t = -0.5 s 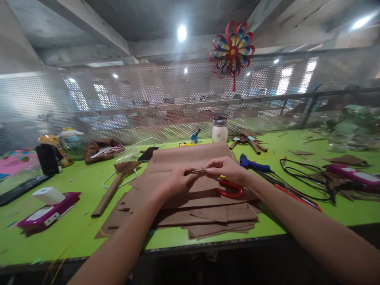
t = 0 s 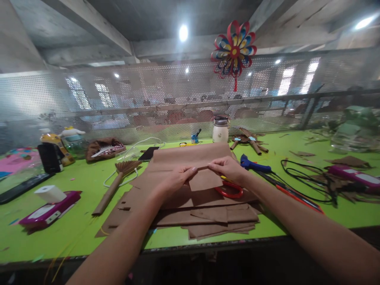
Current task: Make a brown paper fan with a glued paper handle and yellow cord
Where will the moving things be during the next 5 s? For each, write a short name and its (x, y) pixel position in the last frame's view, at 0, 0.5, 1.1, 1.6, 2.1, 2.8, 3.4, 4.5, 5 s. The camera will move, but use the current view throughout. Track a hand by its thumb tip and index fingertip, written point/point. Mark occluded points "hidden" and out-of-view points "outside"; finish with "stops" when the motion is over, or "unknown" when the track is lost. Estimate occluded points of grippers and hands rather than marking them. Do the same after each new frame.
left hand: (200, 170)/(195, 180) (198, 171)/(204, 174) (192, 176)/(201, 170) (200, 174)/(203, 173) (198, 172)/(199, 169) (198, 170)/(198, 170) (195, 169)/(194, 168) (201, 172)/(198, 169) (201, 174)/(199, 169)
right hand: (209, 166)/(213, 174) (211, 166)/(204, 165) (211, 171)/(206, 167) (210, 172)/(208, 169) (209, 168)/(206, 166) (209, 161)/(212, 162) (233, 140)/(234, 143) (208, 169)/(207, 166) (208, 171)/(206, 167)

